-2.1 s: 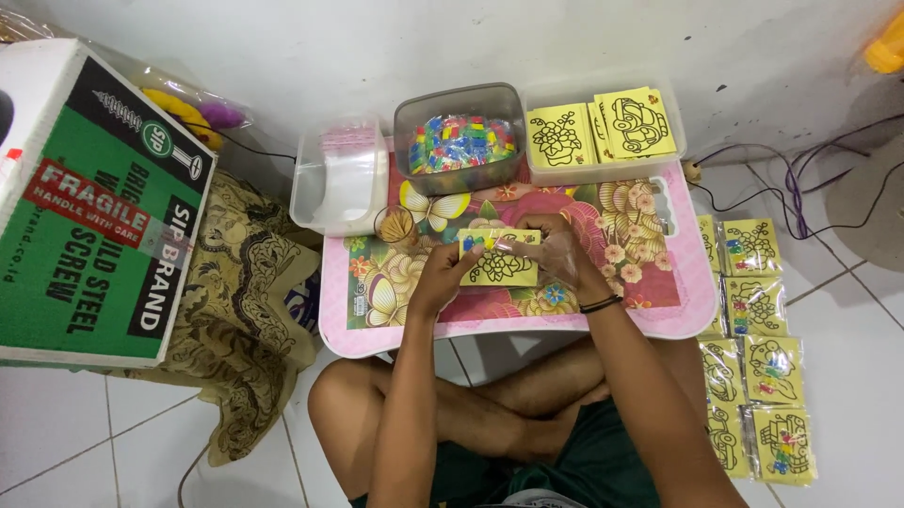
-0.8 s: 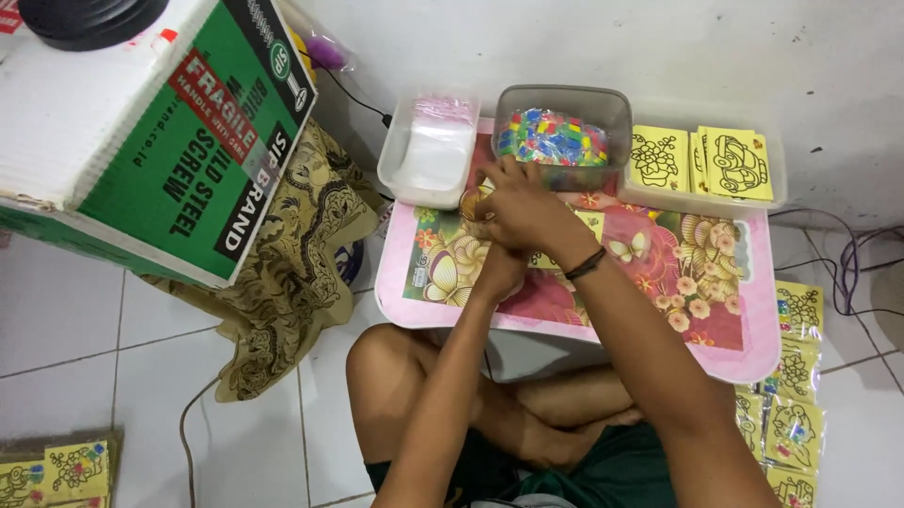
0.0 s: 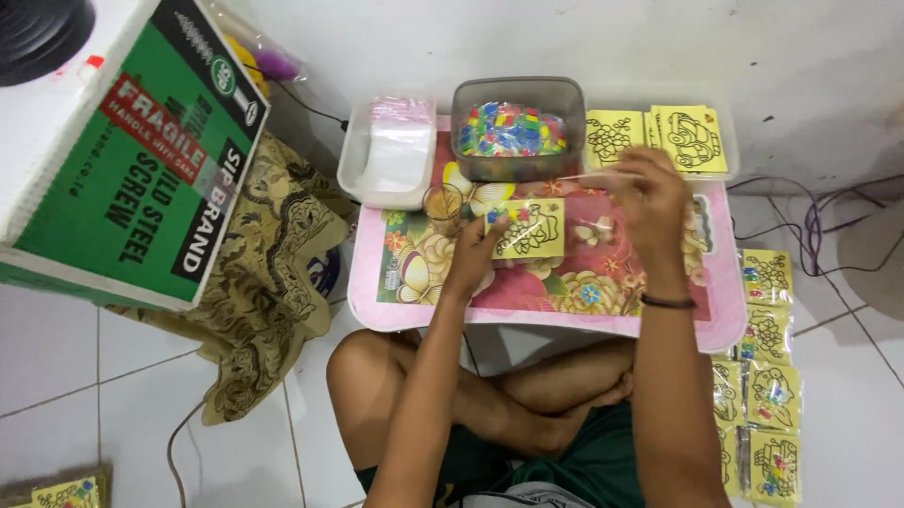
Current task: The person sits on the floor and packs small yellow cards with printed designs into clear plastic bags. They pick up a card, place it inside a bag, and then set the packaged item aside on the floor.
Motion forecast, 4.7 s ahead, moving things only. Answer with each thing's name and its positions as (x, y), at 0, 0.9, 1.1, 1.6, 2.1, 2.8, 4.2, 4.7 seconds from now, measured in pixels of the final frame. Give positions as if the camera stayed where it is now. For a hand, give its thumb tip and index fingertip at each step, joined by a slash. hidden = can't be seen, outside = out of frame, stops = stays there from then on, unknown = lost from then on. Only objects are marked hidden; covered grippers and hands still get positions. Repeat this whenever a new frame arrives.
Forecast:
yellow flower card in clear bag with colored packet: (527, 229) (519, 227) (518, 228) (521, 233) (525, 231) (520, 231) (542, 258) (541, 266)
thin wooden stick: (588, 176) (618, 216) (633, 215) (563, 224) hidden hidden hidden hidden
left hand: (505, 219)/(513, 229) (492, 214)/(498, 224) (491, 216)/(498, 224) (495, 219)/(503, 228) (520, 235)/(514, 229) (511, 232)/(504, 221) (521, 239)/(512, 201) (525, 245)/(521, 206)
right hand: (602, 176)/(607, 174) (619, 226)/(628, 227) (643, 218)/(646, 217) (551, 240)/(556, 226) (545, 238)/(550, 226) (556, 239)/(548, 237) (595, 204)/(600, 177) (575, 211)/(614, 157)

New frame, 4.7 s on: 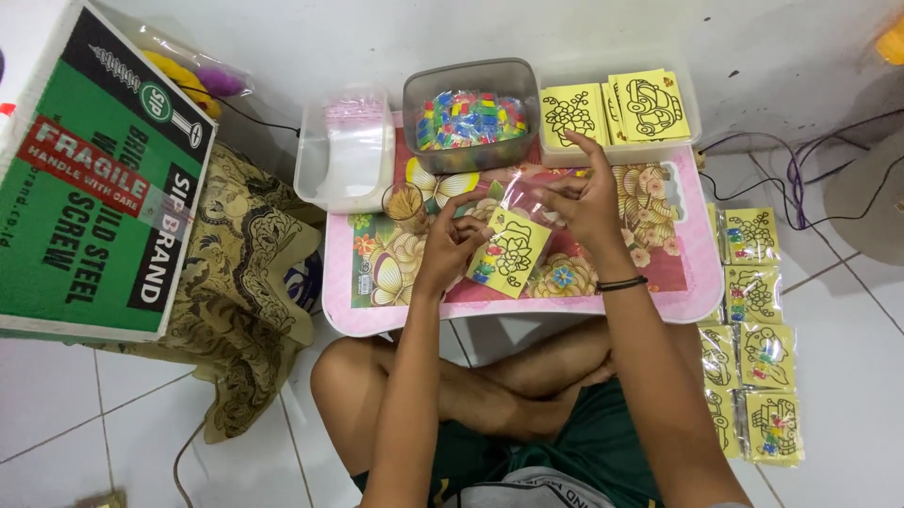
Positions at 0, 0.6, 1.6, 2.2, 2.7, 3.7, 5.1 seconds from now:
yellow flower card in clear bag with colored packet: (510, 251) (509, 257) (517, 240) (520, 244) (518, 232) (801, 232) (757, 222)
left hand: (492, 231)/(483, 192) (495, 235)/(491, 203) (491, 226)/(490, 200) (492, 225)/(487, 218) (483, 217)/(484, 211) (484, 217)/(491, 218) (483, 218)/(488, 217)
right hand: (538, 191)/(571, 131) (514, 201)/(514, 135) (534, 222)/(539, 207) (536, 211)/(544, 204) (530, 221)/(531, 209) (813, 239)/(828, 224) (780, 241)/(789, 215)

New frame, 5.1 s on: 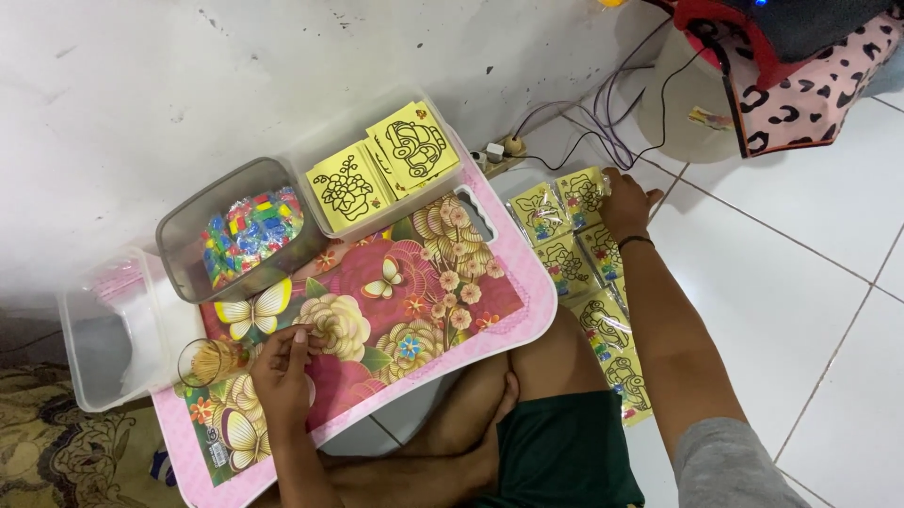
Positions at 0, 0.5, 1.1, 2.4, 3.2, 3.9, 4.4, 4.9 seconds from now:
clear plastic bag: hidden hidden (71, 362) (45, 356) (300, 345) (311, 350) (301, 363) (306, 357)
left hand: (301, 335)/(310, 328) (304, 333)/(313, 324) (301, 345)/(309, 340) (269, 348)/(281, 334) (283, 365)/(292, 364) (230, 368)/(299, 337) (282, 358)/(295, 360) (289, 361)/(293, 361)
right hand: (608, 200)/(605, 174) (583, 180)/(592, 141) (203, 307)/(157, 286) (112, 346)/(79, 360) (313, 341)/(318, 291) (324, 318)/(325, 307) (315, 355)/(298, 290) (321, 342)/(313, 318)

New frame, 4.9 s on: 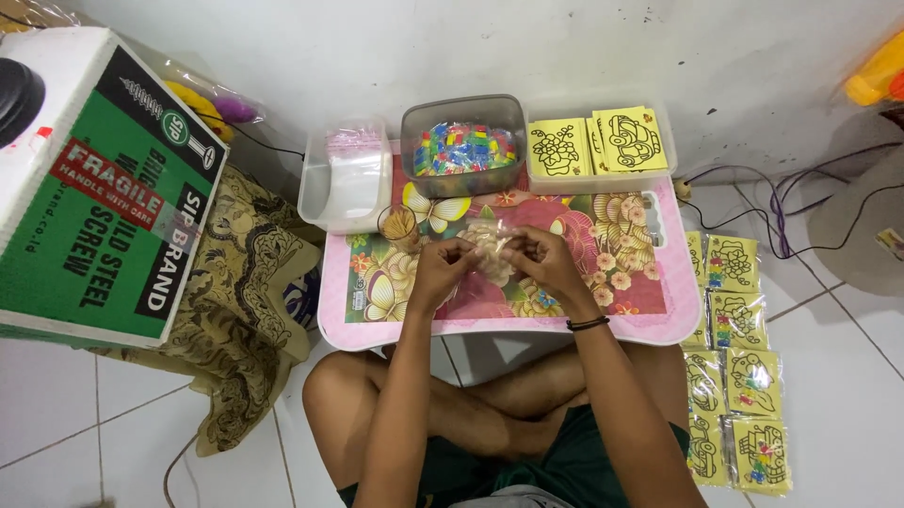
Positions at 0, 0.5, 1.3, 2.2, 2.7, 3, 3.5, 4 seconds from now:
clear plastic bag: (487, 260) (491, 263) (482, 263) (480, 265) (481, 269) (484, 272) (488, 276) (498, 277)
yellow card with grape design: (558, 148) (558, 148) (558, 148) (560, 146) (595, 138) (572, 196) (543, 212) (531, 228)
right hand: (504, 254)/(504, 233) (516, 241)/(511, 234) (573, 161)/(565, 141) (576, 152)/(581, 158) (613, 146)/(596, 135) (604, 209)/(596, 197) (572, 219)/(568, 203) (559, 229)/(560, 206)

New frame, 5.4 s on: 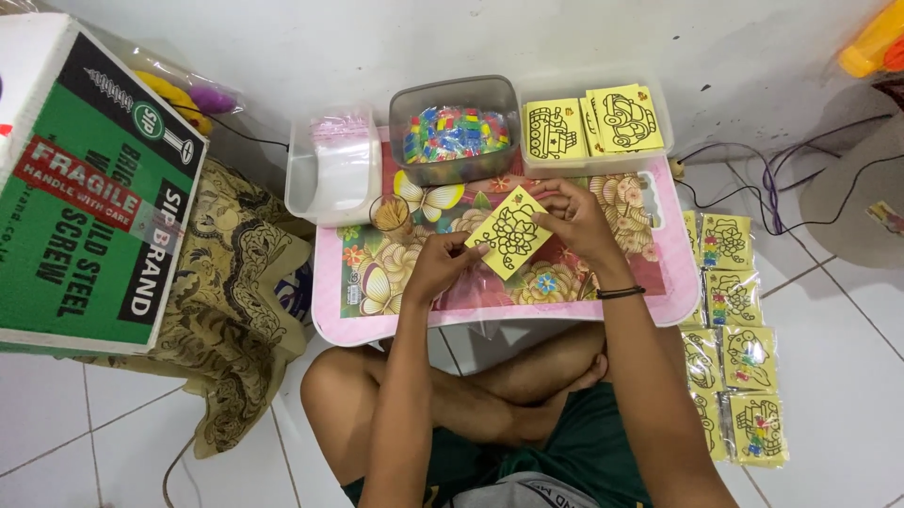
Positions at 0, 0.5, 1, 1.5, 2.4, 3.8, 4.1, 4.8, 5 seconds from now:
clear plastic bag: (489, 285) (487, 278) (486, 276) (477, 279) (509, 216) (507, 219) stops
yellow card with grape design: (510, 233) (499, 256) (490, 266) (475, 283) (492, 221) (490, 222) (486, 221) stops
left hand: (486, 252)/(479, 261) (493, 249)/(481, 263) (488, 243)/(483, 256) (482, 238)/(471, 256) (472, 230)/(477, 232) (471, 223)/(479, 227) (469, 227)/(471, 213) (464, 230)/(462, 217) (466, 231)/(464, 216)
right hand: (531, 218)/(529, 187) (517, 226)/(512, 222) (519, 233)/(512, 231) (503, 260)/(497, 249) (570, 206)/(586, 207) (536, 235)/(530, 213) (537, 240)/(531, 218) (556, 223)/(543, 223) (559, 221)/(544, 219)

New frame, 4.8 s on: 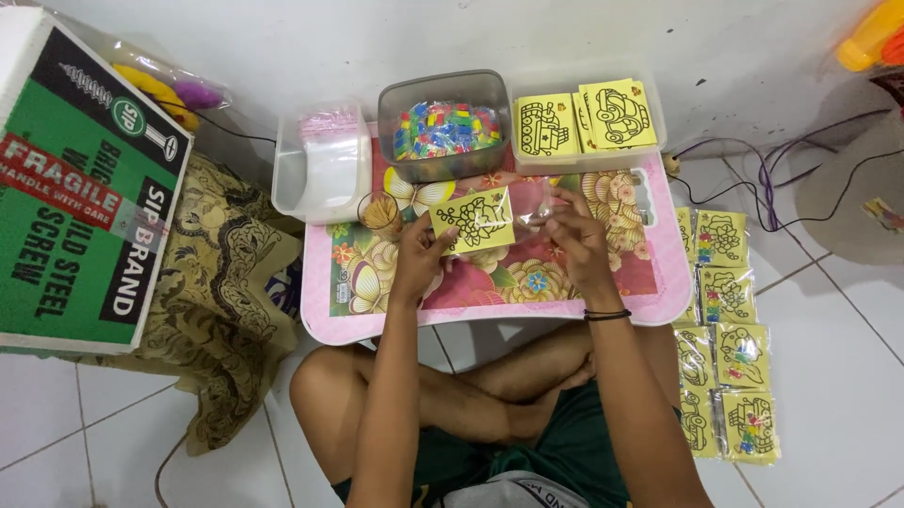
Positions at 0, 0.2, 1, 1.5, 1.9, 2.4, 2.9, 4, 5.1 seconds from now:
clear plastic bag: (492, 219) (493, 220) (486, 215) (483, 218) (481, 218) (481, 217) (480, 218) (486, 224) (484, 240)
small multicolored packet: hidden hidden hidden hidden hidden (435, 128) (478, 118) (511, 217) (469, 239)
right hand: (548, 222)/(535, 222) (550, 220)/(535, 218) (547, 219)/(544, 210) (508, 150)/(507, 145) (440, 148)/(428, 149) (444, 139)/(442, 135) (474, 108)/(474, 103) (534, 217)/(531, 201) (484, 236)/(484, 226)

